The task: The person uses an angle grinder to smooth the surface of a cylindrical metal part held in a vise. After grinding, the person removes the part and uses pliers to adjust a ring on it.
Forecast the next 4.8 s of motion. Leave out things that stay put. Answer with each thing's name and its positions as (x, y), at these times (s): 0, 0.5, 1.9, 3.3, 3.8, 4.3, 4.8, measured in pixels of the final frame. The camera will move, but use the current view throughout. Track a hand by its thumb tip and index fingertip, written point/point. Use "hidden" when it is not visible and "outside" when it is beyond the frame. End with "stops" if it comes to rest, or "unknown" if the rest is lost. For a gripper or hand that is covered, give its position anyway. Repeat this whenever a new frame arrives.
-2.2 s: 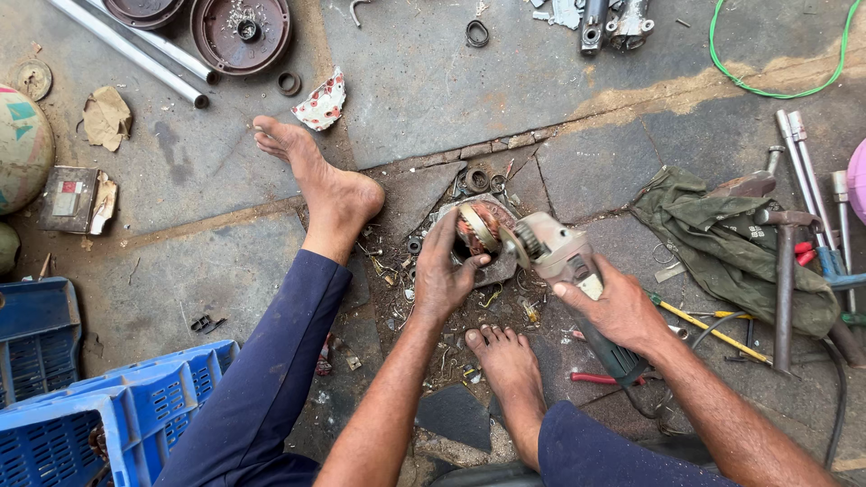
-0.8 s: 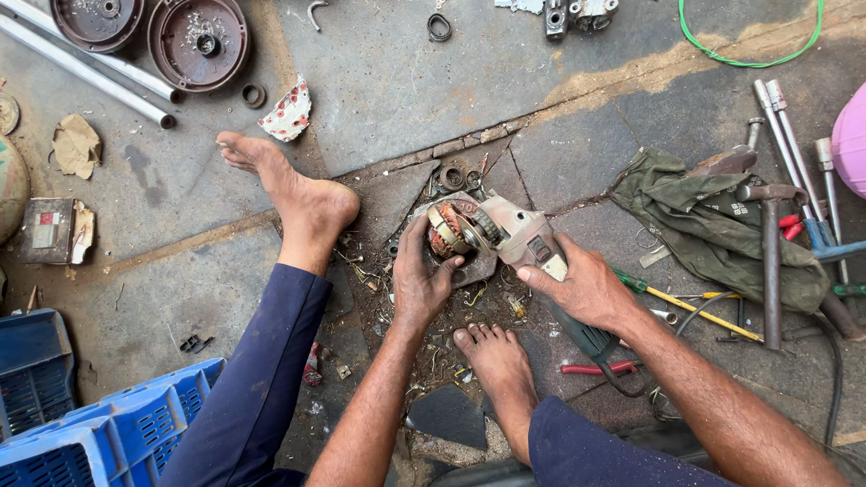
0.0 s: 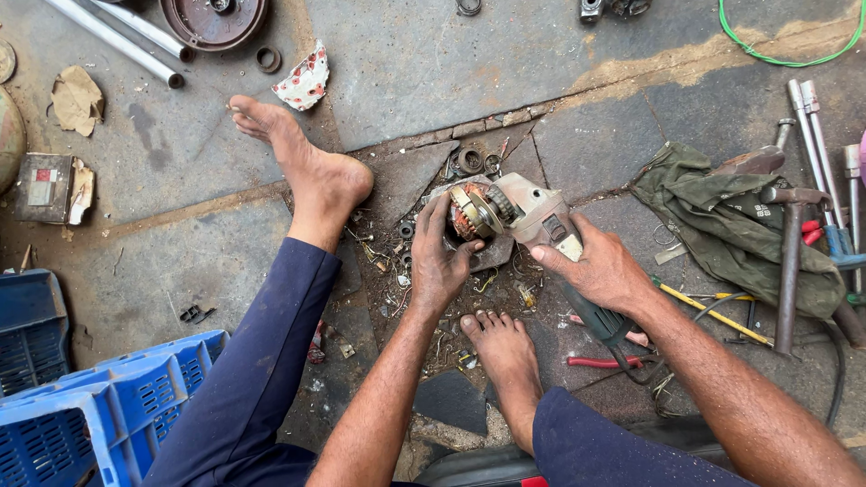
angle grinder: (558, 238) (555, 235) (561, 239) (565, 247) (567, 253) (582, 259) (602, 279)
right hand: (535, 255)/(572, 218) (533, 255)/(568, 223) (536, 259)/(571, 226) (539, 267)/(573, 239) (542, 272)/(577, 243) (564, 278)/(591, 248) (613, 255)/(604, 243)

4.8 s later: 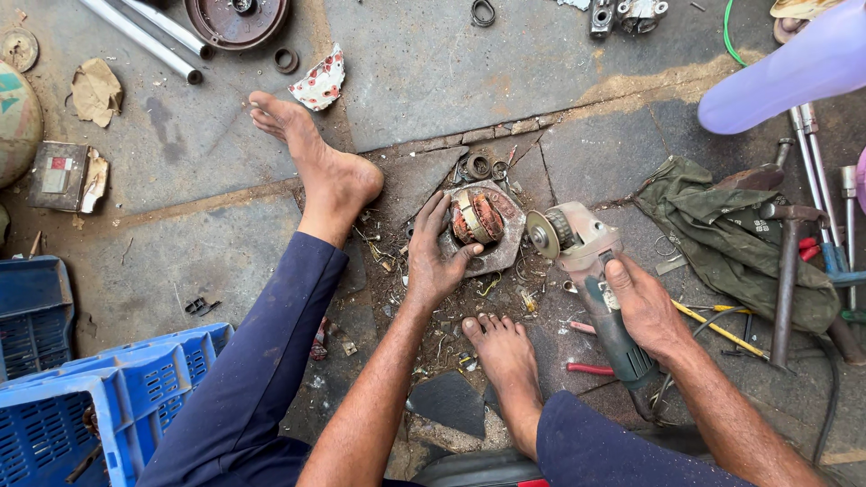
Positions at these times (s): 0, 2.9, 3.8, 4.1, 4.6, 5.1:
angle grinder: (599, 289) outside hidden hidden hidden hidden
cylindrical motor stator with copper windings: (475, 218) (399, 160) (469, 166) (471, 173) stops
left hand: (481, 250)/(446, 194) (379, 264)/(351, 238) (476, 213)/(432, 143) (484, 206)/(453, 134) (476, 213)/(453, 141) (472, 213)/(457, 147)
right hand: (611, 265)/(601, 254) (800, 325)/(821, 330) (514, 202)/(514, 145) (496, 198)/(477, 139) (490, 211)/(479, 145) (487, 212)/(492, 151)

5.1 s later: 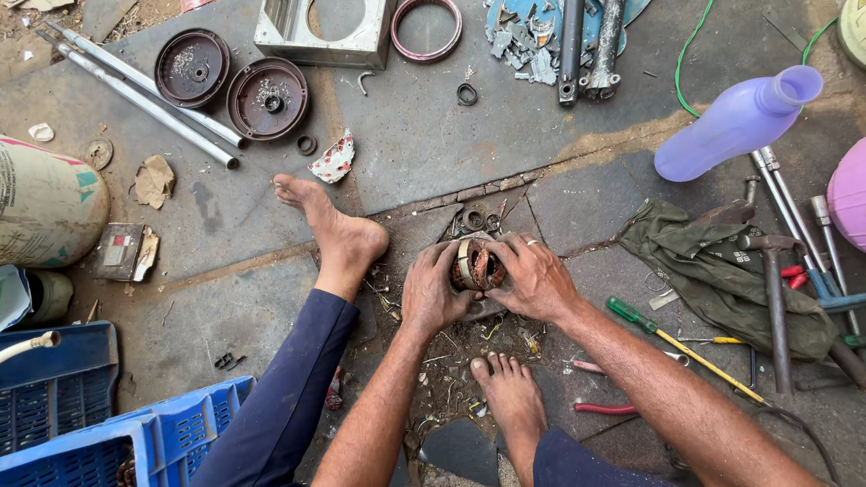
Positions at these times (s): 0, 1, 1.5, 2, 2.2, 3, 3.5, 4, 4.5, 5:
pliers with red and pink handles: (609, 403) (609, 403) (609, 403) (609, 403) (609, 403) (609, 403) (609, 403) (608, 384) (646, 357) (529, 329)
left hand: (476, 298)/(457, 240) (487, 297)/(453, 254) (494, 295)/(449, 260) (495, 296)/(446, 263) (493, 297)/(448, 261) (495, 296)/(455, 258) (501, 293)/(459, 258) (493, 305)/(460, 261) (487, 314)/(463, 255) (486, 312)/(460, 251)
right hand: (491, 296)/(489, 242) (490, 302)/(506, 251) (492, 288)/(509, 255) (493, 288)/(518, 259) (491, 285)/(519, 253) (506, 268)/(533, 241) (638, 283)/(650, 276) (616, 386)/(620, 368) (666, 370)/(658, 348) (553, 325)/(559, 301)

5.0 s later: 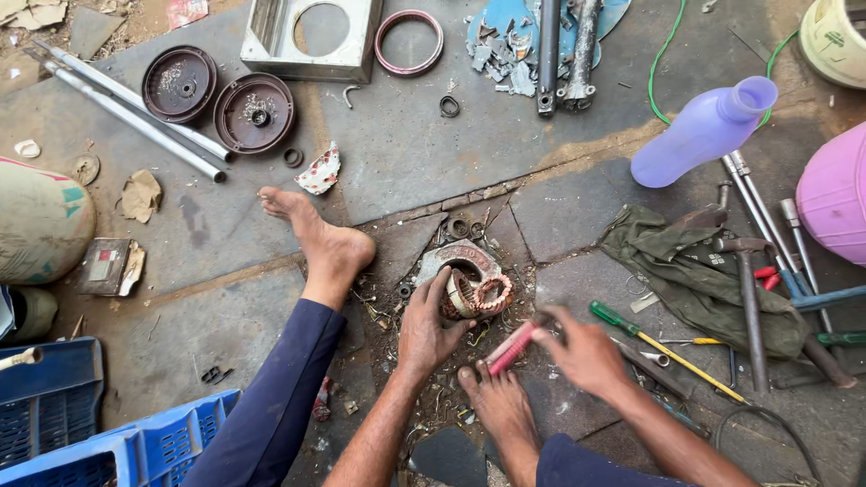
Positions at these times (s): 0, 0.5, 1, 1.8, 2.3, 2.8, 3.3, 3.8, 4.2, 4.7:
cylindrical motor stator with copper windings: (467, 294) (505, 341) (466, 303) (464, 287) (476, 299) (476, 300) (466, 303) (456, 303) (472, 306) (466, 297)
pliers with red and pink handles: (517, 344) hidden hidden (534, 361) (532, 363) (533, 360) (523, 364) (521, 362) (523, 366) (530, 363)
left hand: (476, 326)/(448, 265) (406, 271)/(333, 234) (284, 227)/(272, 240) (474, 318)/(447, 261) (473, 317)/(468, 267) (464, 322)/(490, 290) (466, 325)/(483, 304) (456, 329)/(451, 284) (466, 334)/(482, 316) (456, 321)/(477, 302)
right hand: (543, 335)/(548, 311) (460, 300)/(464, 281) (446, 255)/(445, 241) (535, 403)/(527, 401) (524, 398)/(513, 389) (521, 395)/(507, 387) (500, 391)/(495, 387) (497, 385)/(495, 390) (497, 388)/(488, 386) (501, 382)/(494, 394)

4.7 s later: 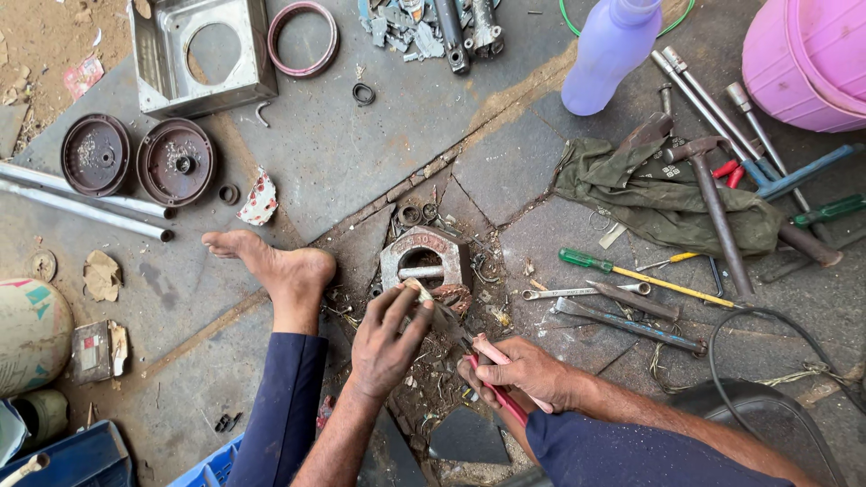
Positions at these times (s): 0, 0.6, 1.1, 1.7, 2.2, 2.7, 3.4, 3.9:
cylindrical motor stator with copper windings: (422, 298) (427, 295) (437, 308) (428, 309) (423, 315) (405, 330) (408, 343) (400, 339)
pliers with red and pink handles: (483, 353) (483, 331) (484, 330) (480, 363) (475, 362) (466, 362) (476, 360) (471, 370)
left hand: (422, 322)/(431, 300) (453, 320)/(411, 276) (449, 329)/(422, 289) (434, 352)/(447, 323) (440, 356)/(446, 330) (417, 349)/(386, 319) (421, 367)/(397, 306) (405, 372)/(395, 302)
right hand: (477, 372)/(476, 383) (482, 359)/(486, 358) (494, 357)/(487, 329) (474, 388)/(477, 388) (466, 381)/(467, 386) (461, 386)/(471, 396) (485, 390)/(481, 375) (482, 407)/(474, 399)

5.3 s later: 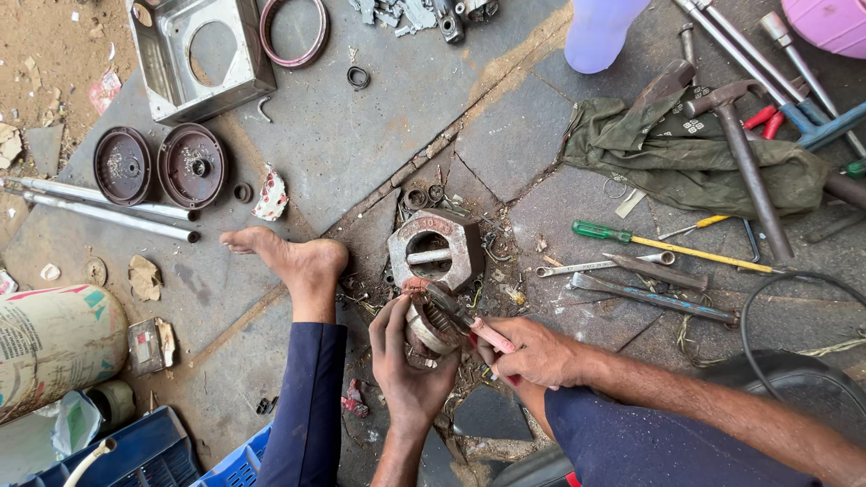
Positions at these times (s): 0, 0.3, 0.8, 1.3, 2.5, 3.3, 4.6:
left hand: (455, 342)/(406, 298) (454, 346)/(411, 295) (472, 349)/(421, 291) (483, 340)/(426, 289) (476, 339)/(425, 281) (466, 347)/(427, 299) (466, 349)/(423, 303)
right hand: (502, 375)/(498, 365) (507, 371)/(500, 366) (485, 344)/(479, 331) (482, 355)/(477, 336) (495, 360)/(486, 344) (489, 359)/(481, 346) (476, 348)/(485, 332)

